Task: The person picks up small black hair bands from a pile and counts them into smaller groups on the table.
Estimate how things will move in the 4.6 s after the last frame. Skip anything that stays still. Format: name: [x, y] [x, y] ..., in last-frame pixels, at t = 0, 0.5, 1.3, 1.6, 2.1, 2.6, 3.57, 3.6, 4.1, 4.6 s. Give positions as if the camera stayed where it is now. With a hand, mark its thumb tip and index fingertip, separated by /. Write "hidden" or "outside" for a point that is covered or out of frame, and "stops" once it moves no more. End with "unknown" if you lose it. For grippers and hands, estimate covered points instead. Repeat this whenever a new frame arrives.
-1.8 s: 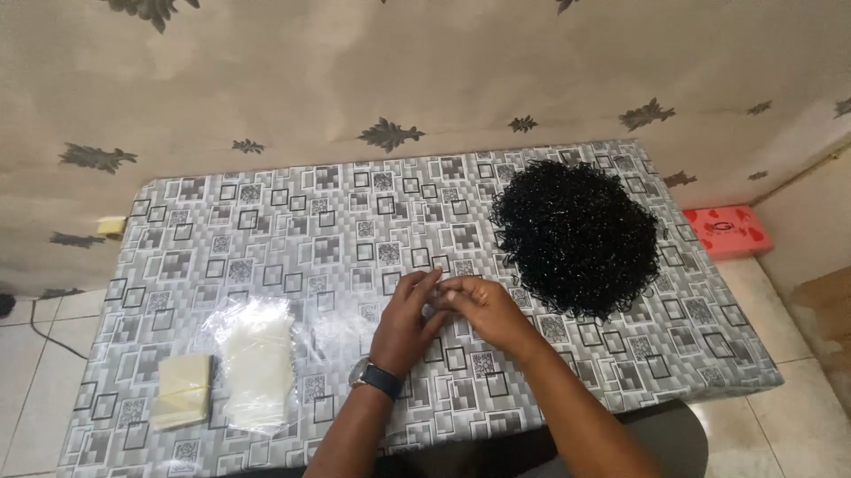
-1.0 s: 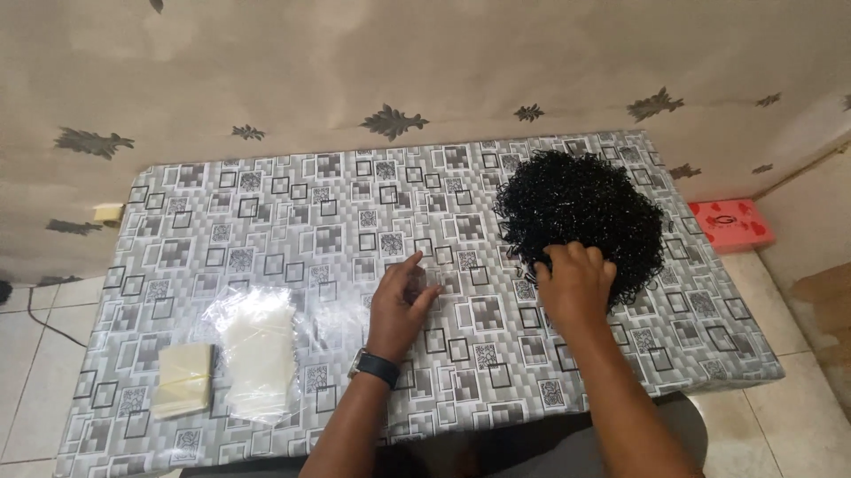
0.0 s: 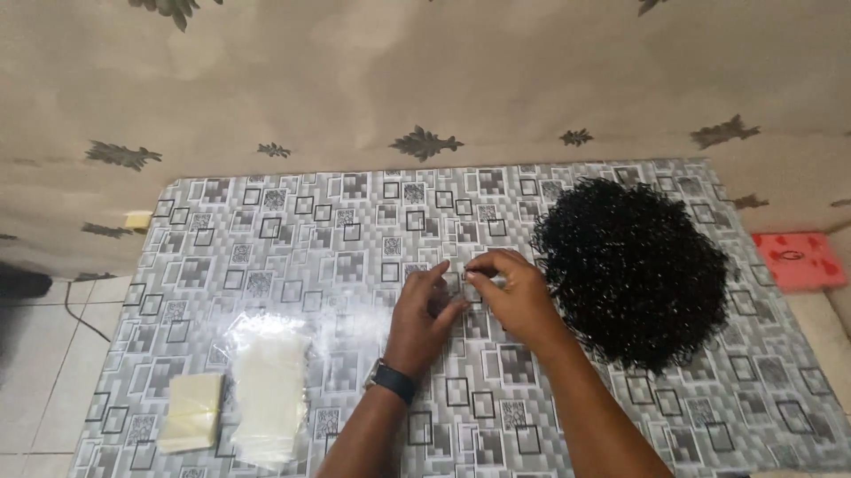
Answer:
small clear plastic bag: [445, 292] [452, 296] [448, 296] [449, 295] [449, 294] [449, 308] [451, 330] stops
left hand: [466, 304]/[447, 262] [469, 308]/[453, 267] [469, 308]/[447, 268] [468, 305]/[446, 267] [469, 306]/[449, 266] [471, 318]/[454, 275] [470, 341]/[447, 298] stops
right hand: [472, 279]/[468, 267] [478, 284]/[469, 277] [564, 304]/[565, 292] [558, 301]/[562, 288] [561, 295]/[553, 291] [483, 290]/[483, 281] [575, 313]/[575, 303] [576, 313]/[575, 304] [501, 310]/[506, 297] [477, 318]/[475, 306]

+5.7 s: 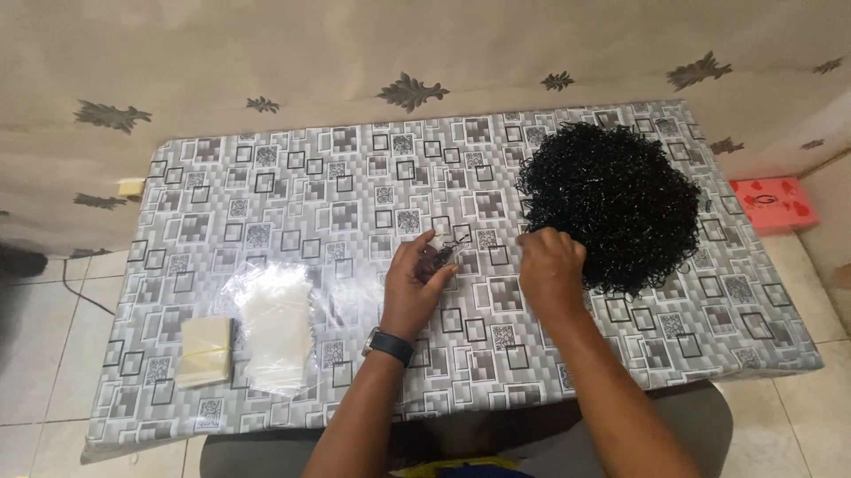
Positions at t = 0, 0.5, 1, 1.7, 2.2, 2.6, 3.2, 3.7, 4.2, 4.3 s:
left hand: [455, 267]/[431, 230] [463, 275]/[440, 234] [462, 275]/[439, 234] [450, 268]/[423, 245] [465, 286]/[437, 255] [465, 287]/[441, 257] [465, 293]/[460, 257] [447, 272]/[450, 267] [457, 282]/[448, 259] [459, 283]/[450, 259]
right hand: [530, 251]/[521, 245] [470, 245]/[462, 238] [483, 251]/[474, 239] [507, 258]/[515, 238] [512, 245]/[509, 233] [469, 259]/[462, 248] [475, 256]/[456, 250] [558, 244]/[551, 238] [541, 237]/[539, 225] [521, 239]/[521, 224]

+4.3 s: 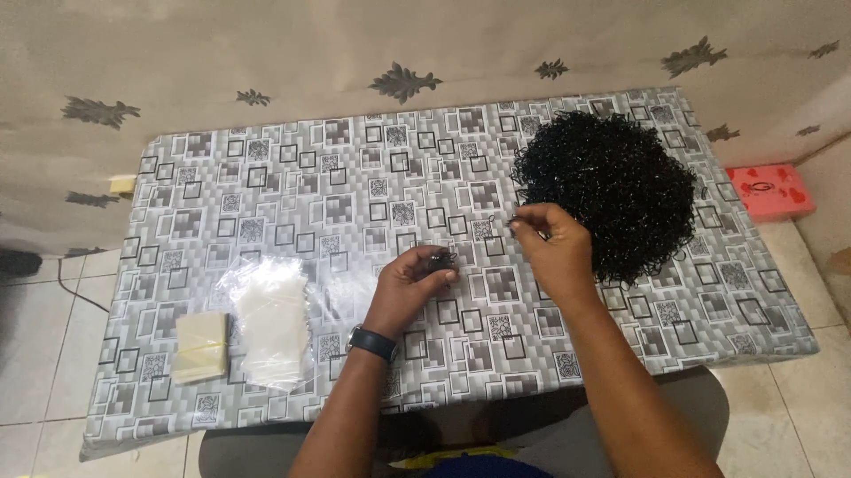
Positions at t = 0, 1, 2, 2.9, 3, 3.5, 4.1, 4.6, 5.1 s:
left hand: [454, 274]/[445, 250] [457, 279]/[450, 251] [437, 264]/[435, 249] [454, 277]/[449, 258] [454, 277]/[449, 256] [437, 261]/[440, 250] [451, 277]/[446, 261] stops
right hand: [516, 229]/[516, 213] [473, 246]/[455, 237] [512, 258]/[509, 235] [459, 245]/[453, 230] [457, 248]/[449, 236] [521, 252]/[514, 239] [468, 242]/[463, 229] [461, 248]/[441, 240] [478, 253]/[446, 240]

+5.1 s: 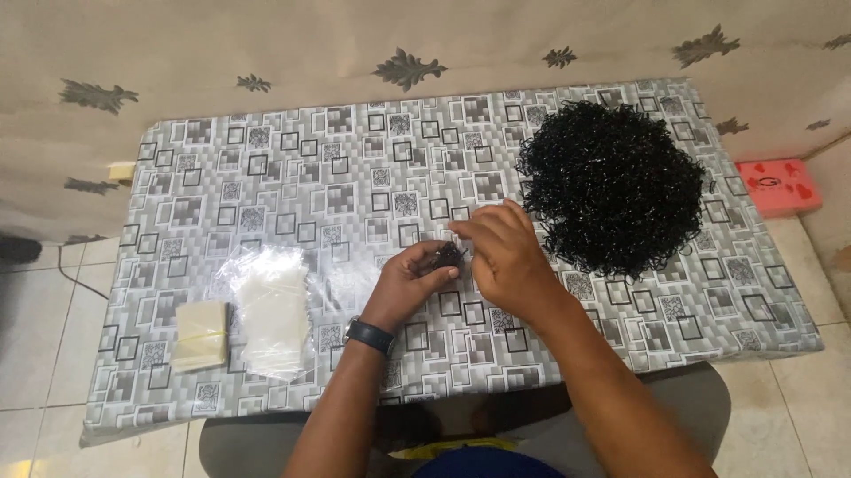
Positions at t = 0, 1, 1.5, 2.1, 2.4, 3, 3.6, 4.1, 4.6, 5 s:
small clear plastic bag: [444, 258] [434, 248] [366, 185] [293, 137] stops
small clear plastic bag: hidden hidden hidden hidden hidden hidden hidden [254, 296] [426, 278] [460, 276]
left hand: [459, 273]/[453, 243] [441, 256]/[437, 238] [368, 185]/[370, 187] [282, 122]/[261, 109] [312, 139]/[296, 117] [335, 178]/[312, 148] [282, 321]/[277, 305] [220, 298]/[231, 280] [426, 275]/[422, 256] [460, 271]/[461, 263]
right hand: [483, 245]/[451, 231] [504, 257]/[483, 236] [478, 285]/[468, 269] [474, 285]/[466, 263] [473, 281]/[464, 262] [474, 273]/[489, 236] [484, 281]/[493, 248] [474, 272]/[482, 230] [538, 238]/[544, 218] [478, 280]/[485, 245]

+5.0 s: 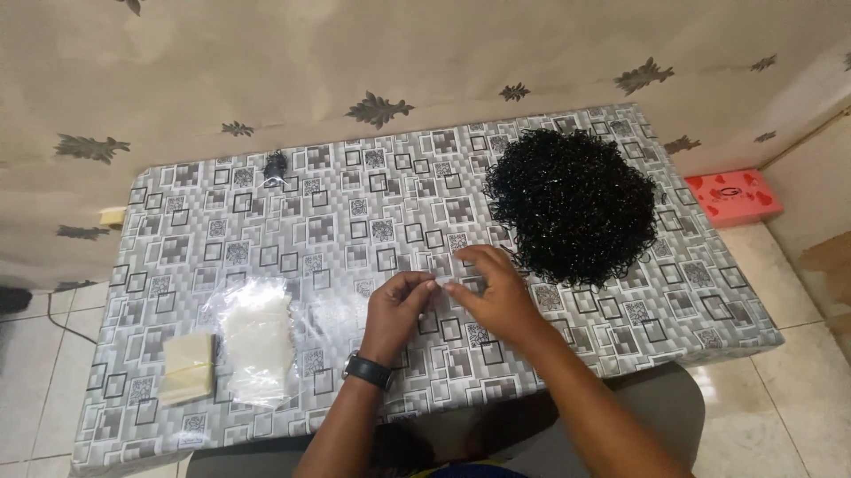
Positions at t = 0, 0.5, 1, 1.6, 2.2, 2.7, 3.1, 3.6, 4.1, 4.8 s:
small clear plastic bag: [433, 289] [427, 291] [424, 289] [428, 291] [425, 289] [422, 292] [420, 292] [399, 283] [402, 286] [410, 284]
left hand: [433, 284]/[434, 277] [421, 276]/[430, 282] [411, 284]/[408, 275] [421, 286]/[418, 282] [431, 306]/[421, 261] [440, 309]/[425, 258] [432, 300]/[422, 263] [418, 287]/[396, 250] [422, 293]/[400, 255] [427, 295]/[402, 252]
right hand: [449, 291]/[453, 258] [435, 286]/[441, 273] [435, 285]/[438, 269] [437, 286]/[440, 276] [433, 289]/[422, 282] [442, 290]/[422, 277] [432, 299]/[422, 279] [538, 258]/[539, 248] [444, 260]/[443, 248] [429, 262]/[420, 258]

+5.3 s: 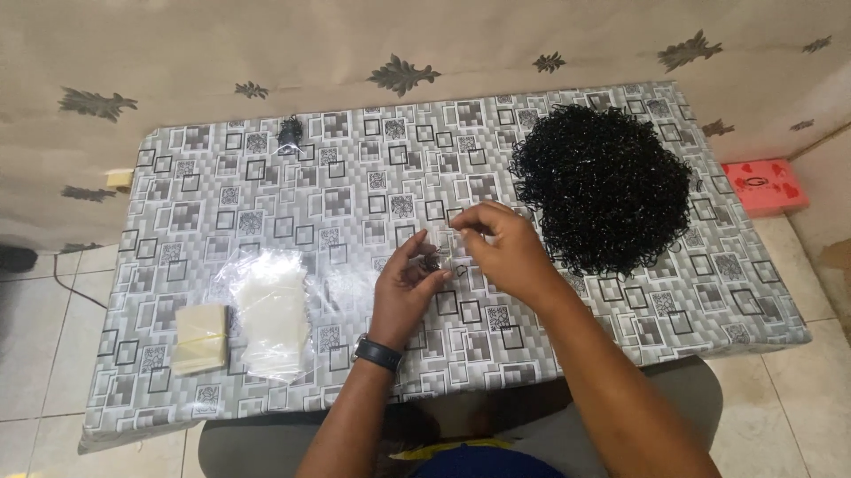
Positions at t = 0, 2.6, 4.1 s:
right hand: [464, 236]/[449, 229] outside/[616, 466] [459, 244]/[451, 242]

